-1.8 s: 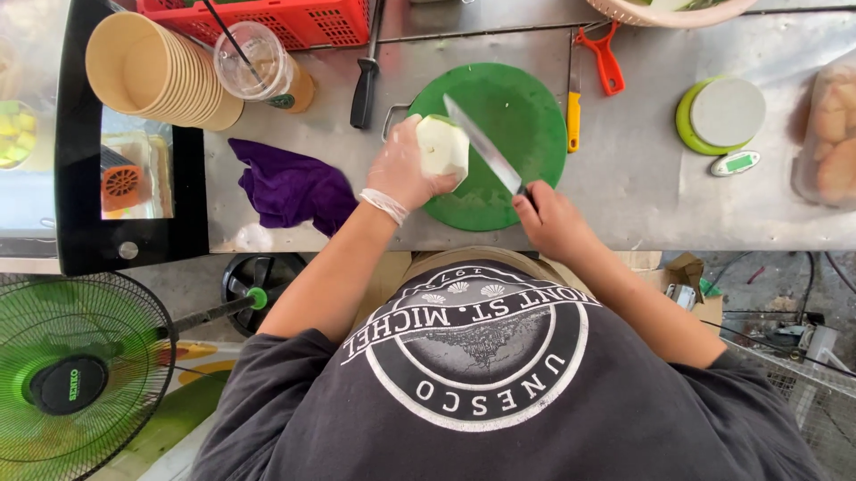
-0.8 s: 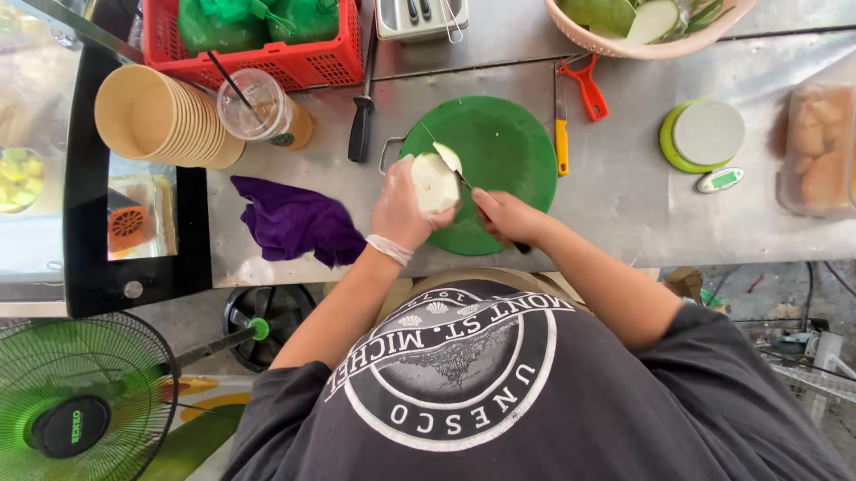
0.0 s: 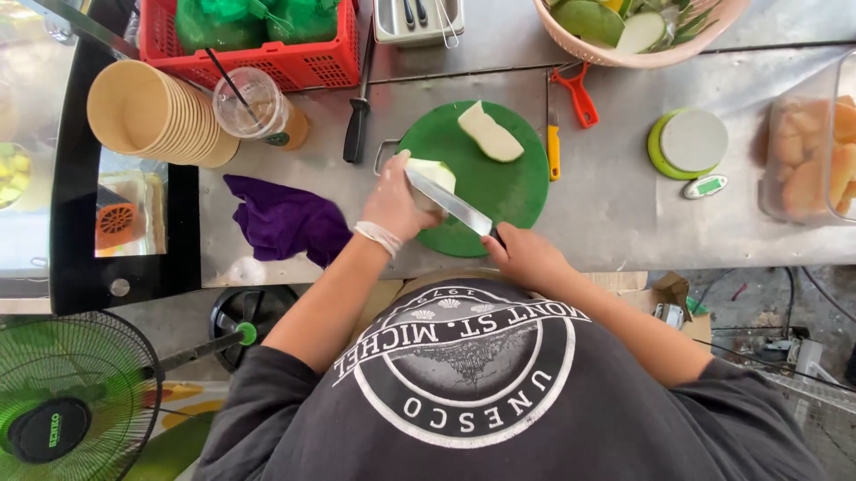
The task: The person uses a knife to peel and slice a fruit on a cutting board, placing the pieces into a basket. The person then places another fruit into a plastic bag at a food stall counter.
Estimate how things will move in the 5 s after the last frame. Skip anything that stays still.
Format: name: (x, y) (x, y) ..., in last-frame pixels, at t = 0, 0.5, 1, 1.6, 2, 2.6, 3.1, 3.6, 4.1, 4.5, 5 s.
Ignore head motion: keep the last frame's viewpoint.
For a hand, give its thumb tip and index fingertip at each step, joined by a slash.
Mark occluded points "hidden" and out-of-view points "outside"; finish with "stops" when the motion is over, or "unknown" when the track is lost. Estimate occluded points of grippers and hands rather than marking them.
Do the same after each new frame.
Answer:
peeled white pomelo: (428, 184) (425, 195) (420, 187) (419, 183) (425, 171) (429, 176) (434, 196) (423, 208) (423, 208) (432, 187) (437, 167)
large black-handled knife: (463, 212) (455, 195) (463, 203) (491, 173) (483, 208) (460, 187) (533, 165) (510, 107) (549, 132) (490, 151) (584, 183)
wide pomelo rind slice: (491, 132) (491, 132) (491, 132) (491, 132) (491, 132) (491, 132) (491, 132) (483, 114) outside hidden hidden
long pomelo rind slice: hidden (446, 168) (482, 136) (482, 136) (482, 136) (482, 136) (482, 136) (491, 114) outside stops
round pomelo rind slice: hidden hidden hidden hidden hidden (449, 164) (460, 163) (479, 164) outside stops
left hand: (443, 219)/(405, 151) (438, 221)/(401, 161) (435, 203)/(399, 146) (407, 205)/(395, 152) (432, 204)/(398, 143) (435, 213)/(406, 152) (441, 214)/(418, 167) (469, 124)/(474, 118) (405, 248)/(391, 179) (437, 218)/(404, 168) (439, 211)/(409, 139)
right hand: (482, 236)/(498, 240) (464, 200)/(474, 228) (474, 206)/(481, 235) (496, 168)/(500, 198) (495, 215)/(504, 242) (462, 184)/(472, 214) (507, 185)/(529, 184) (485, 146)/(512, 122) (529, 149)/(536, 140) (466, 185)/(476, 177) (583, 200)/(580, 209)

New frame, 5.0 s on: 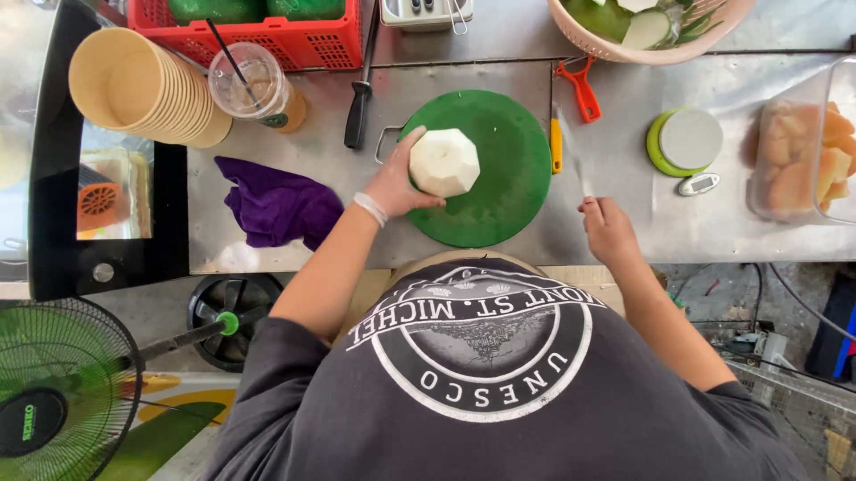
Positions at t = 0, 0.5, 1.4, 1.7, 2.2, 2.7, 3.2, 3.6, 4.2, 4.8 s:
peeled white pomelo: (444, 162) (464, 160) (481, 164) (476, 157) (481, 166) (480, 166) (479, 160) (487, 166) (480, 156) (457, 128)
large black-handled knife: (584, 184) (503, 131) (513, 194) (509, 165) (490, 136) (590, 141) (671, 145) (649, 167) stops
small yellow-handled knife: (555, 122) (555, 122) (555, 122) (555, 122) (555, 122) (555, 122) (555, 122) (575, 118) (516, 169) (498, 140)
left hand: (443, 206)/(417, 131) (454, 208)/(435, 126) (493, 196)/(456, 137) (491, 195)/(456, 131) (486, 207)/(466, 134) (483, 204)/(462, 131) (489, 199)/(455, 129) (492, 205)/(470, 132) (488, 193)/(465, 123) (459, 132)/(443, 102)
right hand: (586, 201)/(581, 210) (501, 175)/(512, 154) (511, 219)/(531, 213) (510, 199)/(529, 194) (512, 173)/(512, 136) (672, 8)/outside (626, 186)/(643, 161) (572, 140)/(589, 121) (543, 182)/(514, 148) (526, 172)/(505, 131)

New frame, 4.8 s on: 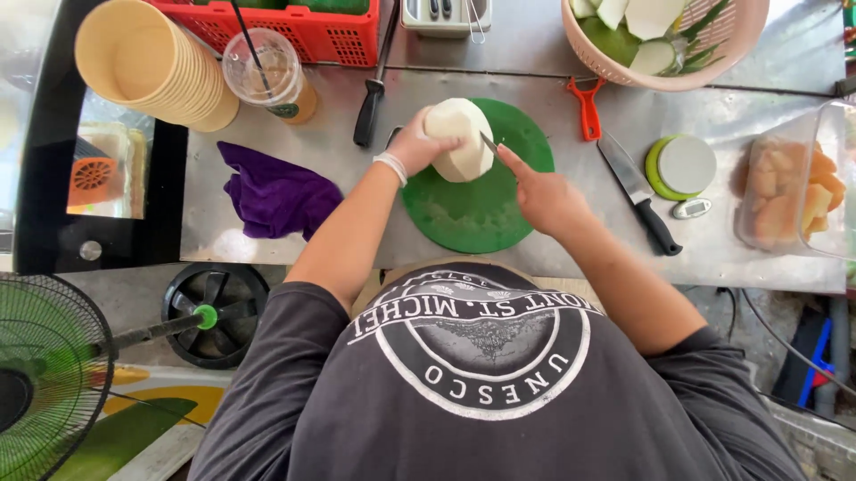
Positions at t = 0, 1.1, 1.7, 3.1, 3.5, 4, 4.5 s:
peeled white pomelo: (457, 139) (459, 158) (443, 129) (429, 144) (426, 132) (457, 179) (442, 168)
small yellow-handled knife: (502, 155) (501, 175) (482, 156) (467, 163) (464, 187) (490, 176) (477, 174)
left hand: (458, 143)/(445, 113) (450, 210)/(451, 130) (451, 127)/(424, 96) (434, 138)/(422, 116) (418, 113)/(417, 117) (460, 223)/(454, 141) (452, 183)/(425, 125)
right hand: (523, 187)/(504, 145) (530, 205)/(502, 163) (499, 182)/(486, 142) (488, 185)/(470, 151) (482, 205)/(468, 174) (529, 203)/(492, 170) (511, 195)/(476, 163)

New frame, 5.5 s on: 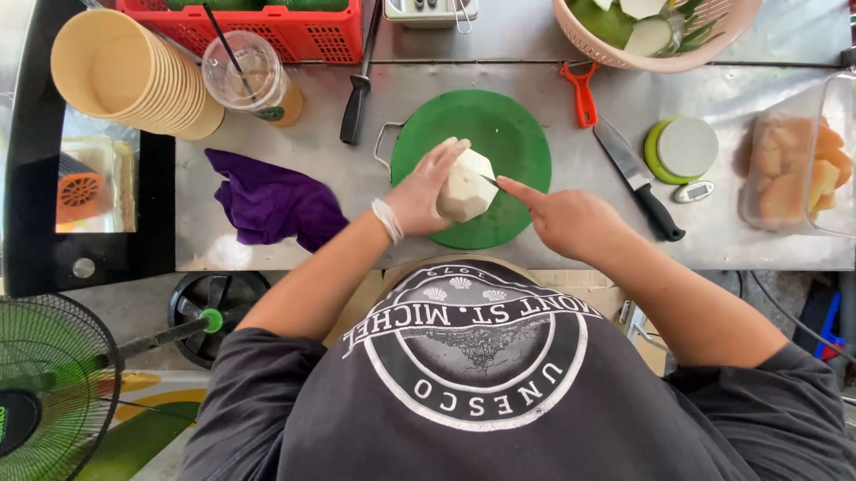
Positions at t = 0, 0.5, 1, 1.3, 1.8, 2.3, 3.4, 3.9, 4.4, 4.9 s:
peeled white pomelo: (464, 186) (450, 164) (434, 142) (450, 194) (449, 184) (428, 150) (453, 179) (447, 178) (420, 117) (420, 140)
small yellow-handled knife: (499, 186) (489, 180) (467, 183) (520, 196) (463, 184) (470, 177) (464, 178) (470, 183) (457, 140) (522, 175)
left hand: (458, 225)/(464, 144) (456, 177)/(428, 128) (424, 126)/(426, 131) (434, 218)/(442, 157) (466, 221)/(428, 158) (435, 149)/(400, 125) (463, 215)/(432, 145) (461, 209)/(427, 145) (421, 100)/(413, 107) (428, 160)/(399, 107)
right hand: (537, 212)/(502, 173) (514, 209)/(490, 172) (477, 210)/(473, 175) (532, 223)/(510, 191) (499, 210)/(458, 174) (488, 202)/(472, 165) (503, 204)/(461, 171) (504, 208)/(469, 175) (464, 172)/(456, 131) (515, 172)/(506, 161)

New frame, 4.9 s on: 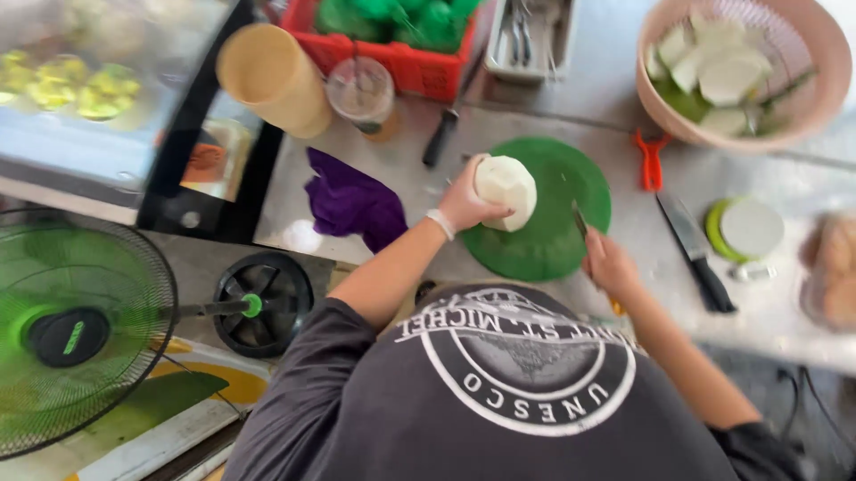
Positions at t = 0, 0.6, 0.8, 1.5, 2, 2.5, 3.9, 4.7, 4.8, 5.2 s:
peeled white pomelo: (504, 192) (520, 232) (519, 236) (520, 243) (498, 242) (515, 257) (507, 257) (535, 275) (541, 272) (538, 283)
small yellow-handled knife: (590, 243) (595, 230) (603, 219) (579, 244) (544, 223) (584, 251) stops
long strip of white pith: hidden hidden hidden hidden hidden hidden hidden (527, 221) (537, 212) (733, 142)
left hand: (508, 212)/(491, 161) (525, 266)/(499, 203) (523, 268)/(501, 205) (521, 272)/(510, 210) (499, 240)/(493, 208) (521, 244)/(517, 238) (495, 234)/(498, 235) (530, 198)/(515, 201) (541, 181)/(528, 183) (701, 129)/(668, 131)
right hand: (585, 239)/(576, 227) (557, 235)/(541, 216) (555, 232)/(540, 220) (541, 245)/(523, 222) (545, 230)/(540, 214) (503, 286)/(529, 220) (507, 294)/(527, 229) (526, 304)/(560, 252) (531, 303)/(561, 255) (528, 314)/(550, 265)

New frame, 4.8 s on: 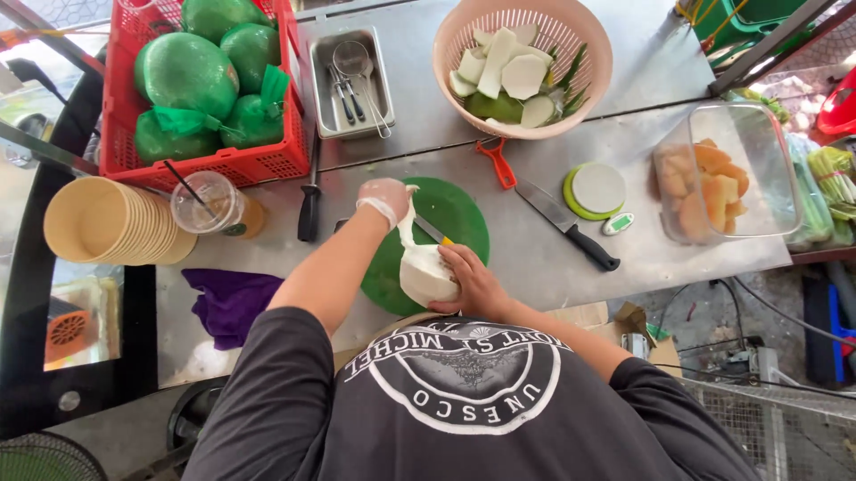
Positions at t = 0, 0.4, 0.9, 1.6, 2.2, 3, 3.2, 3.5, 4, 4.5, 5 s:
peeled white pomelo: (429, 274) (428, 285) (414, 286) (419, 267) (416, 271) (417, 260) (420, 272) (454, 280) (414, 255) (418, 265) (423, 267)
small yellow-handled knife: (437, 237) (437, 237) (437, 237) (437, 237) (437, 237) (437, 237) (437, 237) (437, 237) (450, 223) (451, 239) (482, 238)
long strip of white pith: (407, 220) (525, 99) (524, 125) stops
piece of white pith: hidden hidden hidden hidden hidden (401, 243) (386, 247) (390, 218) (430, 172) (481, 113) (481, 113)
pink plastic basket: (522, 64) (522, 64) (519, 92) (496, 101) stops
orange peeler: (498, 163) (498, 163) (525, 191) (517, 174) stops
left hand: (402, 190)/(394, 196) (501, 97)/(483, 106) (481, 160)/(478, 143) (415, 260)/(404, 247) (414, 262)/(414, 271) (399, 239)/(398, 239) (382, 241)/(378, 238) (381, 205)/(380, 204) (420, 262)/(406, 211) (424, 287)/(405, 235) (428, 290)/(408, 236)
right hand: (434, 304)/(438, 252) (434, 317)/(430, 266) (413, 314)/(414, 256) (430, 291)/(409, 234) (436, 297)/(411, 237) (403, 288)/(408, 218) (426, 301)/(425, 239) (461, 315)/(474, 252) (453, 239)/(454, 220) (460, 244)/(441, 222) (451, 258)/(430, 248)

